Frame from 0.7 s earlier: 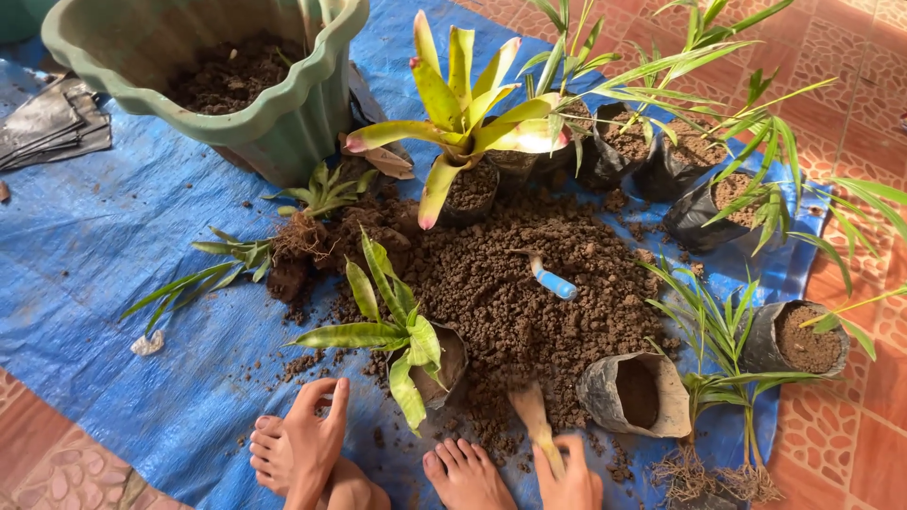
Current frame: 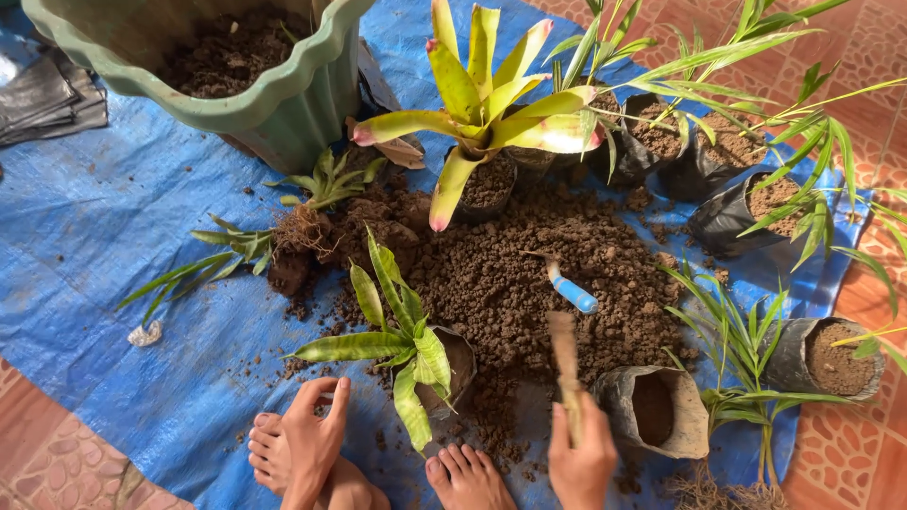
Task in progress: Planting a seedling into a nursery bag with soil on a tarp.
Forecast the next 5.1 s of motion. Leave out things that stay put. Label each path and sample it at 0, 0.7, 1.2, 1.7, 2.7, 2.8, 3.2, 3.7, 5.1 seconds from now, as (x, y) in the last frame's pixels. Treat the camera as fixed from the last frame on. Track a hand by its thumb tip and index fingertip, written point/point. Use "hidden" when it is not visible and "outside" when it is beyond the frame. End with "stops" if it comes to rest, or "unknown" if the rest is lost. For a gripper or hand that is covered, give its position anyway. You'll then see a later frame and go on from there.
small hand trowel with wooden handle: (568, 380) (529, 388) (566, 384) (527, 414) (570, 417) (613, 448) (595, 449) (539, 395) (601, 422)
left hand: (348, 385)/(344, 384) (362, 339)/(382, 318) (402, 304)/(410, 286) (415, 312)/(419, 311) (402, 310)/(419, 305) (400, 310)/(419, 308) (421, 327)/(417, 314) (393, 311)/(410, 322) (395, 306)/(415, 320)
right hand: (556, 410)/(573, 394) (472, 453)/(478, 442) (545, 411)/(560, 404) (429, 466)/(438, 458) (442, 459)/(448, 458) (441, 461)/(447, 454) (443, 458)/(450, 452) (537, 398)/(529, 412) (522, 441)/(529, 433)

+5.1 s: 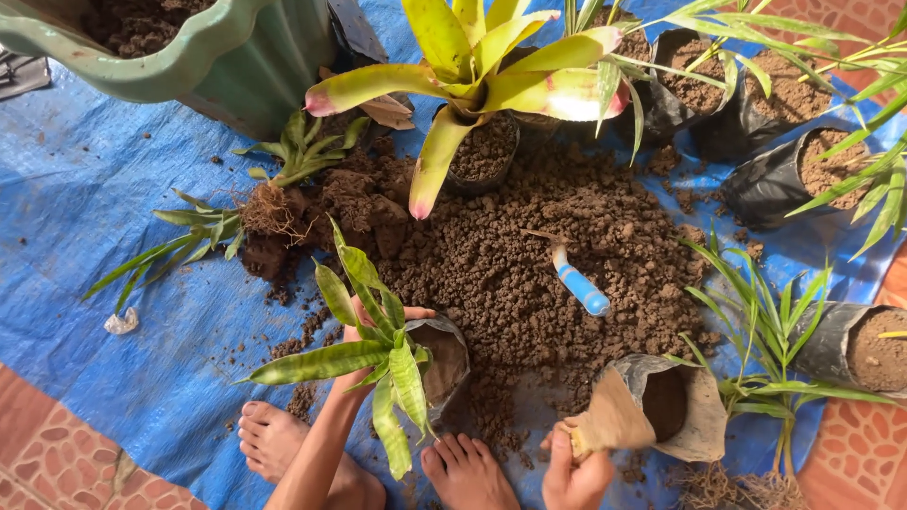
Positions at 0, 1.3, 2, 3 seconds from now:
small hand trowel with wooden handle: (602, 422) (579, 434) (552, 434) (582, 409)
right hand: (515, 440)/(522, 431) (427, 452)/(434, 450) (431, 458)/(433, 447) (517, 445)/(528, 434)

